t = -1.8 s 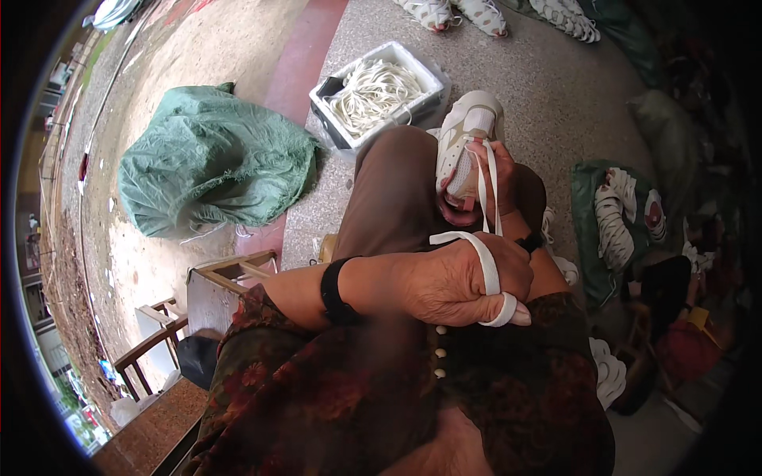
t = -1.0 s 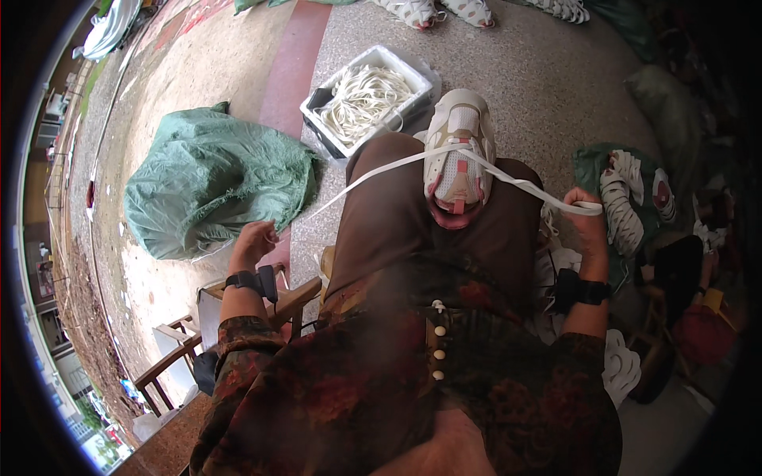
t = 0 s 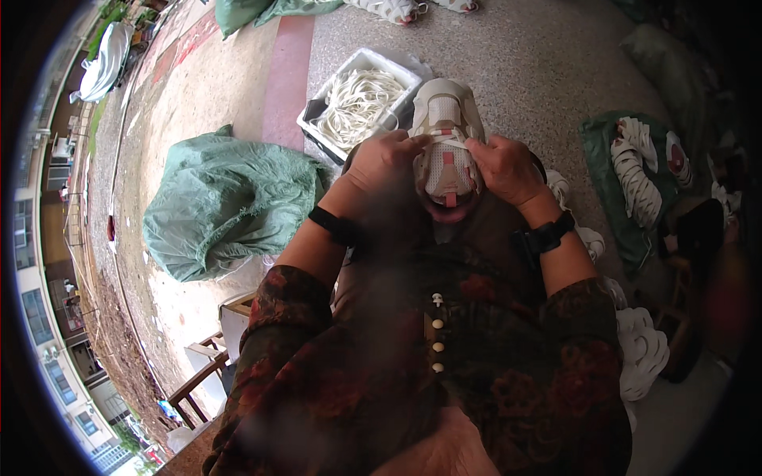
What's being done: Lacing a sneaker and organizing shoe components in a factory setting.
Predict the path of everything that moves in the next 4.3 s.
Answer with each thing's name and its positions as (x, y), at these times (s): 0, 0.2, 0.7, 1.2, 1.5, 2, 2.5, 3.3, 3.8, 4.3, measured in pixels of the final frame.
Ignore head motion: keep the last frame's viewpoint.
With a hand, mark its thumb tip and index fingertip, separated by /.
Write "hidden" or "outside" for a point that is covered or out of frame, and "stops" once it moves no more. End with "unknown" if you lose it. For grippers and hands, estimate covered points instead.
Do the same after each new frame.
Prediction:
flat white shoelace: (446, 139) (450, 140) (444, 140) (446, 143) (448, 136) (449, 136) (447, 135) (418, 129) (418, 129) (419, 142)
left hand: (416, 161)/(423, 144) (372, 155)/(378, 149) (219, 239)/(219, 239) (331, 197)/(331, 204) (427, 150)/(426, 155) (425, 139)/(430, 140) (425, 144)/(430, 144) (460, 146)/(455, 149) (460, 145)/(454, 147) (417, 178)/(412, 182)
right hand: (476, 155)/(472, 145) (526, 151)/(526, 147) (673, 218)/(676, 223) (561, 201)/(567, 207) (476, 151)/(485, 149) (472, 131)/(474, 129) (464, 131)/(473, 136) (474, 143)/(474, 143) (469, 142)/(472, 143) (451, 150)/(459, 148)

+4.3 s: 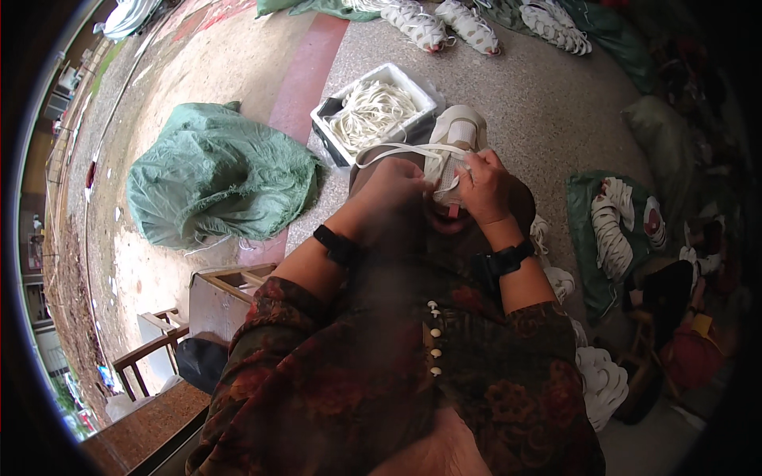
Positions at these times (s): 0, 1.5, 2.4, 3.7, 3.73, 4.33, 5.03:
flat white shoelace: (433, 155) (442, 147) (488, 162) (456, 164) stops
left hand: (425, 186)/(419, 190) (424, 159)/(422, 156) (454, 151)/(447, 155) (372, 156)/(373, 150) (386, 154)/(387, 149) (436, 148)/(430, 146) (440, 148)/(433, 151)
right hand: (460, 168)/(467, 168) (435, 159)/(435, 159) (542, 169)/(530, 180) (516, 177)/(518, 172) (501, 170)/(502, 165) (478, 160)/(481, 173) (482, 162)/(486, 173)

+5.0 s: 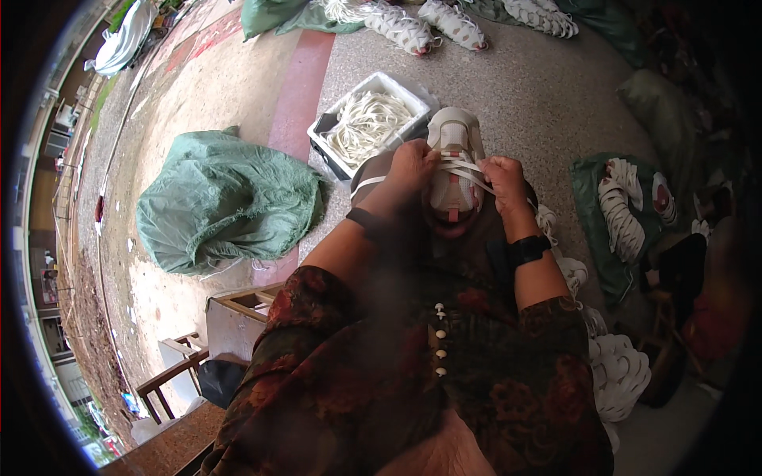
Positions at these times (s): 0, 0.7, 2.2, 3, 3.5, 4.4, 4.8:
flat white shoelace: (456, 165) (450, 167) (448, 162) (433, 159) (426, 149) (439, 164) (454, 156)
left hand: (435, 153)/(429, 156) (361, 159)/(359, 153) (276, 195)/(277, 195) (222, 187)/(223, 188) (193, 125)/(194, 126) (294, 204)/(294, 213) (437, 166)/(435, 172)
right hand: (479, 162)/(483, 172) (537, 177)/(539, 172) (586, 196)/(586, 195) (464, 171)/(469, 161) (477, 166)/(478, 166) (575, 215)/(580, 222) (476, 163)/(480, 167)

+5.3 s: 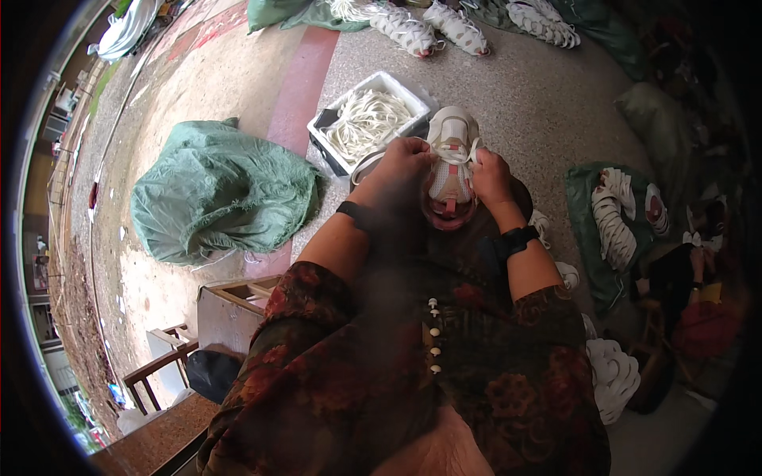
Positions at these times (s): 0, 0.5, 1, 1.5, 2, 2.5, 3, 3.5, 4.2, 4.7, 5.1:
flat white shoelace: (452, 155) (449, 154) (451, 154) (440, 151) (437, 152) (437, 150) (447, 154) (448, 156) (435, 150) (449, 163) (455, 155)
left hand: (438, 157)/(438, 163) (426, 159)/(426, 165) (429, 159)/(425, 164) (429, 164)/(429, 165) (424, 167)/(424, 167) (423, 167)/(422, 163) (423, 166)/(419, 160) (436, 171)/(439, 169) (458, 176)/(455, 173) (442, 179)/(446, 171) (442, 167)/(449, 162)
right hand: (471, 163)/(477, 165) (469, 164)/(472, 166) (469, 169)/(472, 168) (471, 170)/(472, 169) (461, 170)/(462, 171) (435, 164)/(436, 165) (439, 183)/(440, 182) (460, 173)/(463, 166) (475, 171)/(473, 171) (464, 171)/(459, 169) (473, 160)/(472, 166)

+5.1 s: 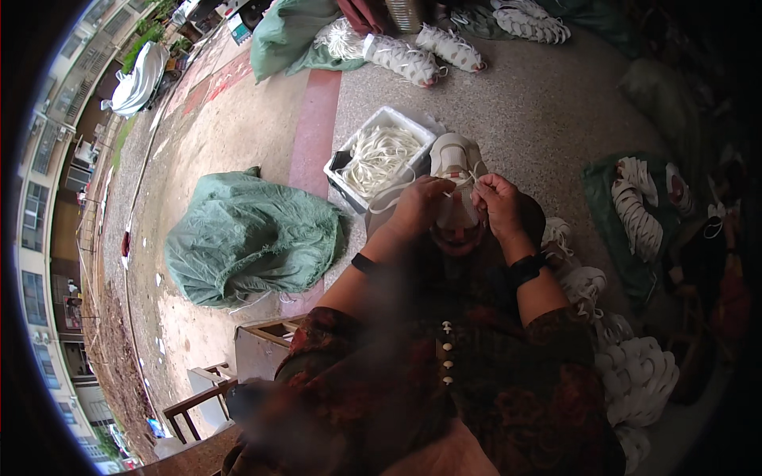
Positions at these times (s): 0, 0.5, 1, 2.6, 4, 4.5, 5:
left hand: (447, 195)/(453, 189) (443, 201)/(438, 204) (447, 206)/(438, 207) (456, 202)/(457, 196) (443, 197)/(443, 201) (449, 197)/(447, 197) (440, 183)/(441, 184)
right hand: (477, 183)/(477, 188) (475, 184)/(476, 188) (476, 183)/(476, 186) (480, 180)/(482, 188) (468, 196)/(466, 194) (468, 198)/(467, 194) (471, 190)/(480, 198)

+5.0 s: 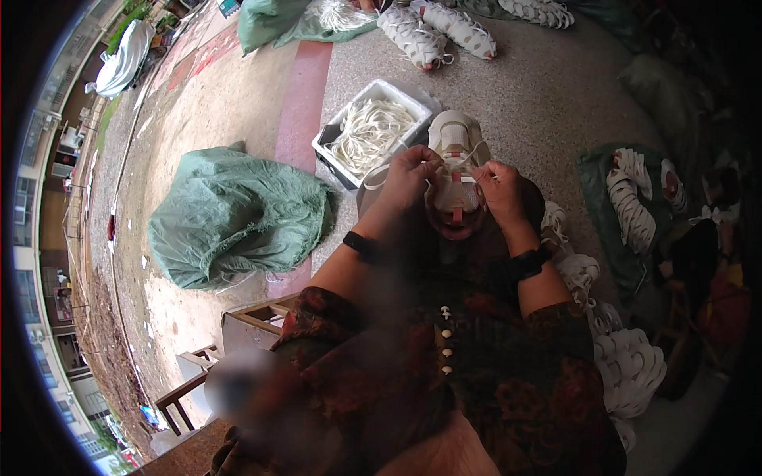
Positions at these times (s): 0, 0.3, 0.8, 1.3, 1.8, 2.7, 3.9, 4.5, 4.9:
left hand: (438, 163)/(439, 164) (410, 152)/(409, 159) (370, 183)/(358, 162) (426, 164)/(423, 163) (429, 160)/(421, 162) (441, 187)/(435, 175) (437, 169)/(434, 164) (443, 179)/(437, 178) (436, 200)/(436, 197)
right hand: (470, 171)/(480, 181) (509, 160)/(511, 173) (505, 172)/(510, 168) (469, 168)/(475, 168) (472, 161)/(478, 168) (481, 192)/(489, 172) (475, 177)/(482, 177) (477, 179)/(483, 179) (479, 189)/(485, 187)

